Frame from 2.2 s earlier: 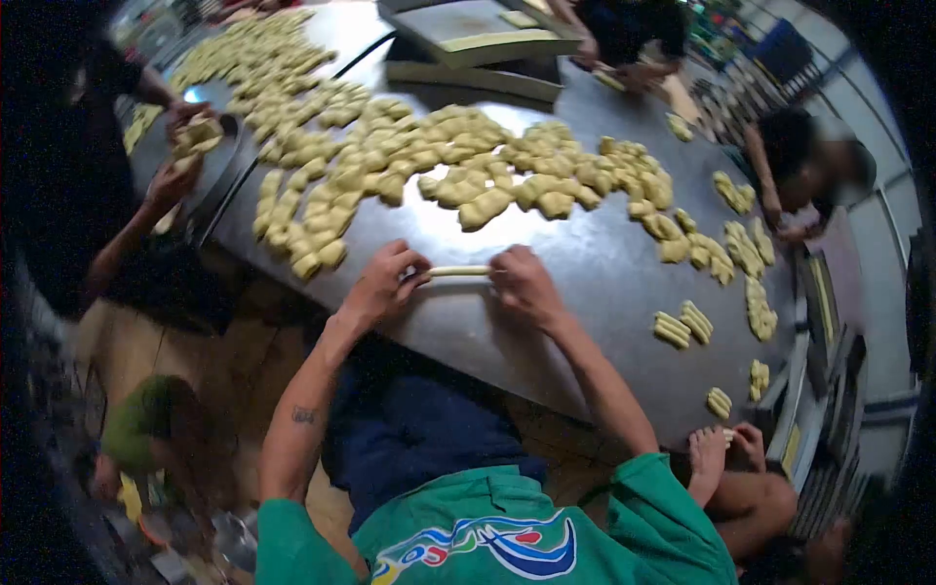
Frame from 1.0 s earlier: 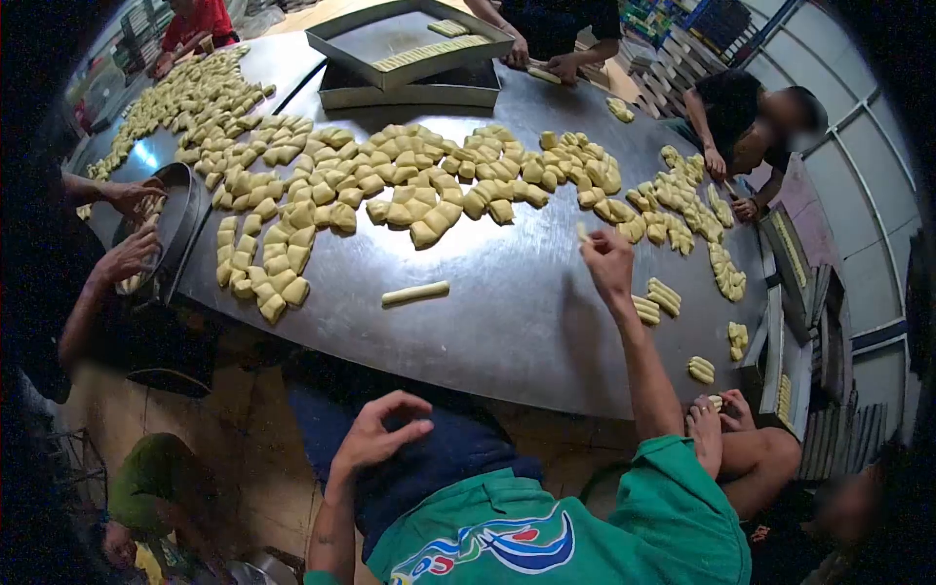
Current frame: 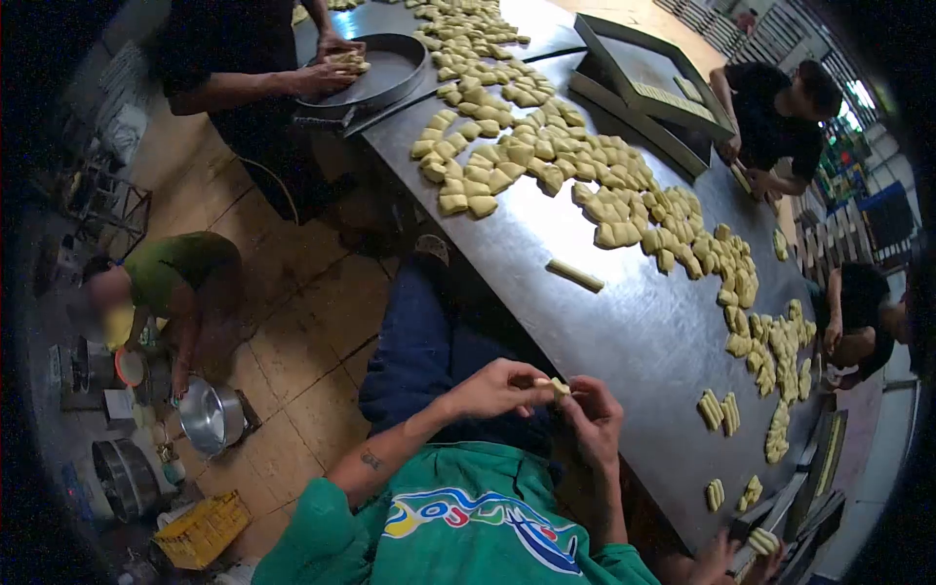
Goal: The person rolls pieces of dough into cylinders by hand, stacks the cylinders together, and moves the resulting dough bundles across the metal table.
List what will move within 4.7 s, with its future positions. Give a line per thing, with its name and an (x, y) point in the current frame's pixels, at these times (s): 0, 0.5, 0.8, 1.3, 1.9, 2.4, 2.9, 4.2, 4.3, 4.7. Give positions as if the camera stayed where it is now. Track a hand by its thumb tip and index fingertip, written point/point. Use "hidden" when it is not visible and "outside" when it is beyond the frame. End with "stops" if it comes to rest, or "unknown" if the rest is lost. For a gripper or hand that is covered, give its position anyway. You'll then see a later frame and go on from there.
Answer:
yellow dough piece: (553, 386) (489, 407) (501, 405) (532, 390) (551, 311) stops
left hand: (548, 393)/(552, 391) (479, 411)/(484, 394) (492, 410)/(501, 392) (529, 386)/(534, 381) (553, 299)/(547, 293) (544, 305)/(527, 287) (540, 319)/(523, 293) (548, 300)/(526, 282) stops
right hand: (565, 398)/(568, 386) (497, 421)/(501, 401) (505, 414)/(509, 398) (539, 399)/(541, 388) (560, 305)/(565, 310) (561, 312)/(570, 330) (560, 327)/(585, 333) (572, 316)/(601, 334) stops

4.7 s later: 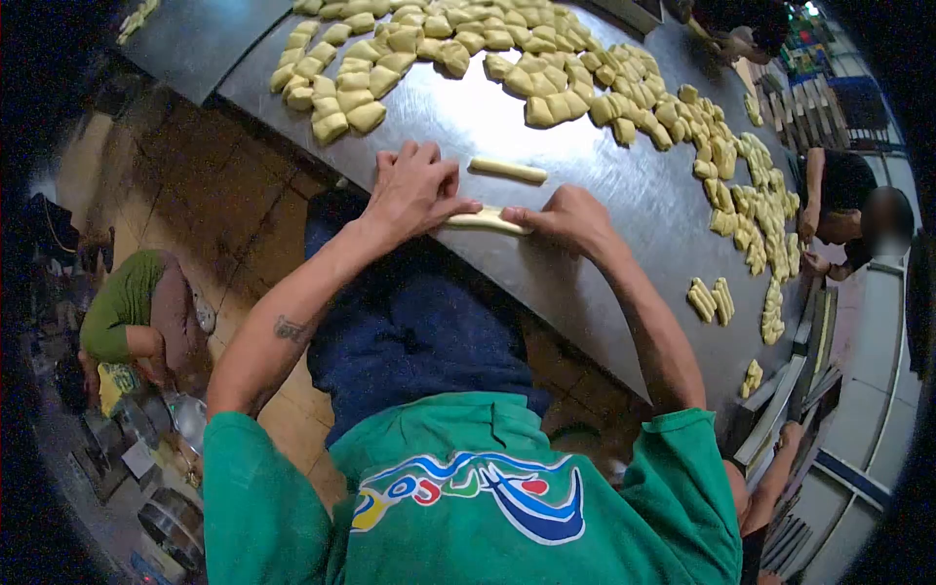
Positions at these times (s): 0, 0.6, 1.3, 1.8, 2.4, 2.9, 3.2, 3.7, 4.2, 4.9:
yellow dough cylinder: (507, 171) (507, 171) (507, 171) (512, 170) (491, 192) (490, 192) (496, 200) (503, 169) stops
yellow dough piece: (487, 219) (486, 208) (489, 207) (489, 206) (489, 206) (488, 207) (494, 210) (501, 182) stops
yellow dough piece: hidden hidden hidden hidden hidden hidden hidden (626, 133) (538, 206) (528, 247)
left hand: (474, 210)/(441, 192) (477, 195)/(439, 182) (463, 214)/(464, 192) (489, 169)/(488, 157) (457, 193)/(459, 181) (457, 196)/(461, 174) (469, 216)/(478, 192) (450, 197)/(453, 165) (523, 187)/(532, 186) (515, 241)/(515, 235)
right hand: (507, 221)/(554, 234) (491, 206)/(550, 205) (522, 219)/(530, 203) (543, 184)/(544, 170) (528, 202)/(526, 188) (534, 214)/(529, 196) (520, 223)/(525, 203) (627, 126)/(635, 130) (559, 204)/(556, 190) (561, 235)/(547, 231)

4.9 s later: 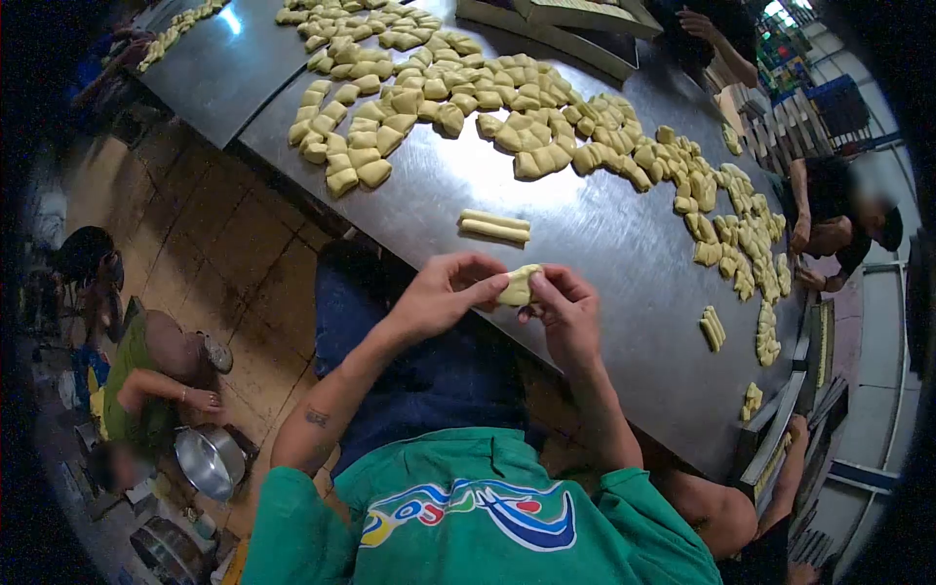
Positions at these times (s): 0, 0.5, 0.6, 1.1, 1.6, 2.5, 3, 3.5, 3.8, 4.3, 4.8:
yellow dough piece: (516, 285) (497, 292) (485, 288) (486, 292) (478, 283) (480, 284) (480, 282) (481, 284) (478, 283) (474, 277) (482, 270)
left hand: (504, 280)/(505, 276) (487, 291)/(488, 271) (486, 294)/(488, 283) (487, 282)/(480, 269) (462, 285)/(437, 273) (464, 275)/(441, 255) (471, 286)/(444, 261) (471, 282)/(437, 261) (463, 270)/(437, 251) (465, 271)/(433, 252) (468, 256)/(438, 243)
right hand: (544, 273)/(533, 271) (500, 290)/(496, 280) (503, 291)/(503, 276) (492, 282)/(492, 282) (487, 287)/(506, 296) (497, 285)/(532, 304) (489, 277)/(536, 280) (494, 278)/(537, 280) (499, 276)/(538, 290) (482, 272)/(531, 268) (498, 260)/(537, 276)

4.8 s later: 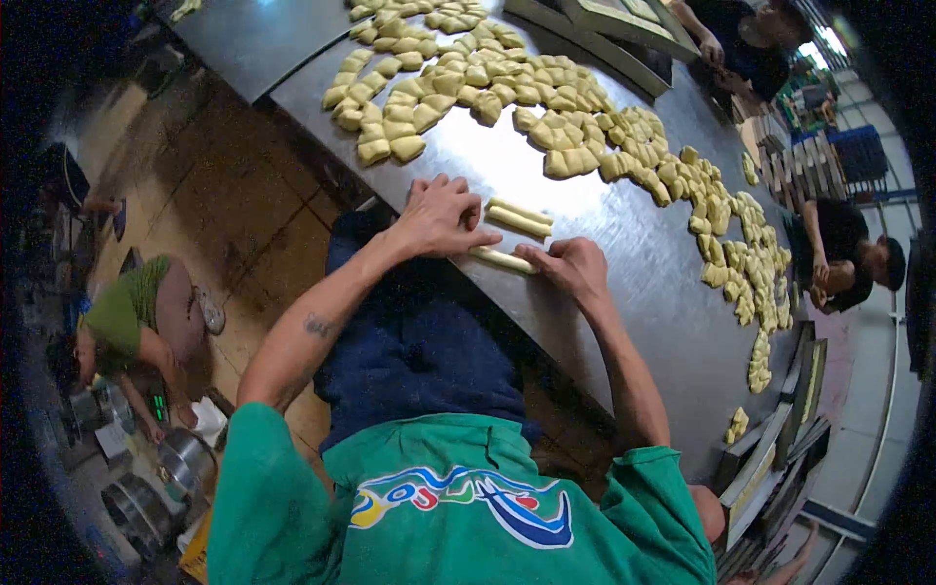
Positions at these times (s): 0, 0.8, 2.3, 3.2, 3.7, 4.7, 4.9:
yellow dough cylinder: (521, 211) (521, 211) (516, 205) (565, 245) (729, 345) (695, 342) (695, 342)
yellow dough piece: (518, 222) hidden (514, 211) (562, 255) (724, 348) (691, 347) (691, 347)
yellow dough piece: (503, 259) (520, 222) (510, 218) (557, 264) (718, 350) (686, 352) (686, 352)
yellow dough piece: hidden hidden hidden (634, 173) (634, 173) (636, 171) (652, 186)
left hand: (492, 242)/(463, 226) (487, 212)/(490, 206) (505, 233)/(519, 190) (539, 241)/(538, 237) (498, 231)/(502, 230) (480, 306)/(484, 289) (471, 311)/(476, 296)
right hand: (520, 251)/(554, 272) (563, 241)/(562, 231) (516, 239)/(526, 200) (603, 259)/(599, 252) (734, 338)/(731, 338) (604, 169)/(606, 180) (621, 180)/(615, 190)

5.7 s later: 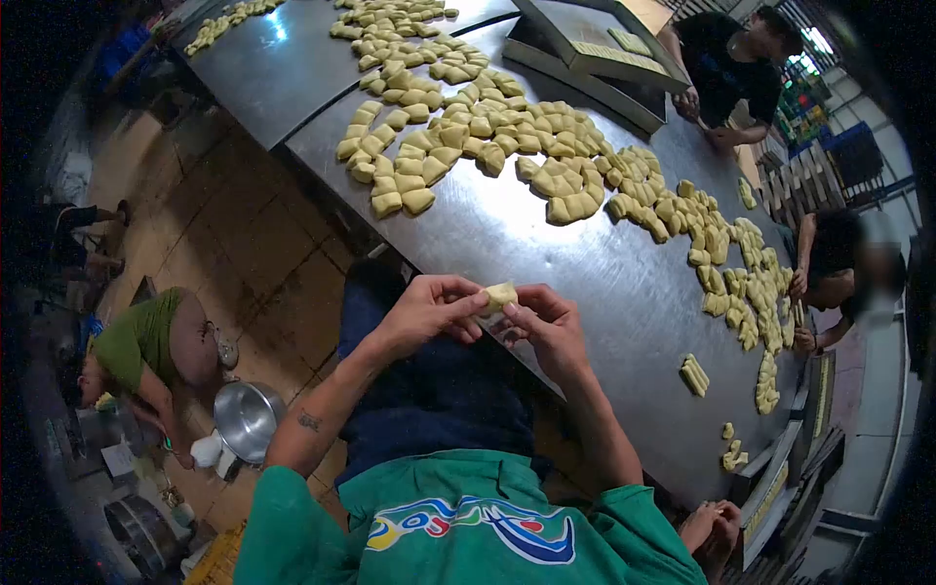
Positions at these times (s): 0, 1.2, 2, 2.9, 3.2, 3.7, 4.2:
yellow dough piece: (499, 297) (512, 312) (512, 310) (512, 305) stops
left hand: (481, 304)/(491, 301) (516, 299)/(509, 291) (505, 314)/(485, 287) (513, 275)/(492, 266) (510, 311)/(490, 272) (505, 298)/(483, 281) (507, 299)/(490, 269)
right hand: (511, 307)/(504, 297) (523, 300)/(529, 302) (525, 313)/(553, 326) (520, 291)/(563, 308) (524, 317)/(557, 316) (533, 311)/(571, 322) (528, 310)/(567, 319)

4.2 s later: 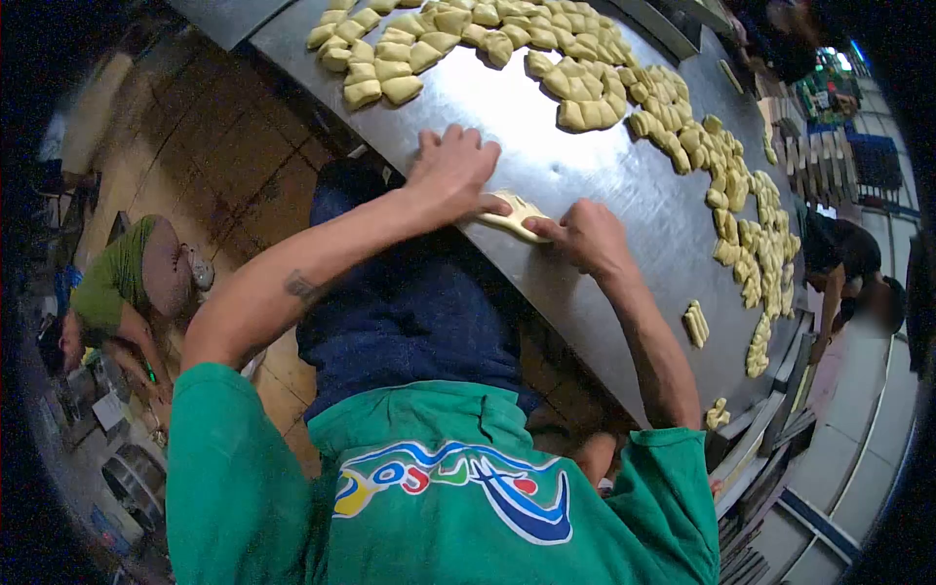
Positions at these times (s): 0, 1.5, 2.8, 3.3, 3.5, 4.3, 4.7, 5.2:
yellow dough piece: (515, 216) (514, 204) (530, 184) stops
yellow dough piece: hidden hidden (632, 162) (557, 196) (538, 205) (526, 244) (503, 247) (504, 239)
left hand: (504, 211)/(486, 173) (494, 204)/(496, 182) (633, 157)/(624, 152) (537, 204)/(548, 186) (543, 218)/(554, 198) (521, 240)/(520, 233) (509, 237)/(488, 218) (500, 236)/(470, 211)
right hand: (528, 226)/(571, 241) (557, 235)/(555, 212) (615, 208)/(620, 202) (592, 205)/(585, 190) (557, 215)/(555, 199) (538, 226)/(540, 208) (507, 233)/(525, 236) (513, 243)/(545, 263)

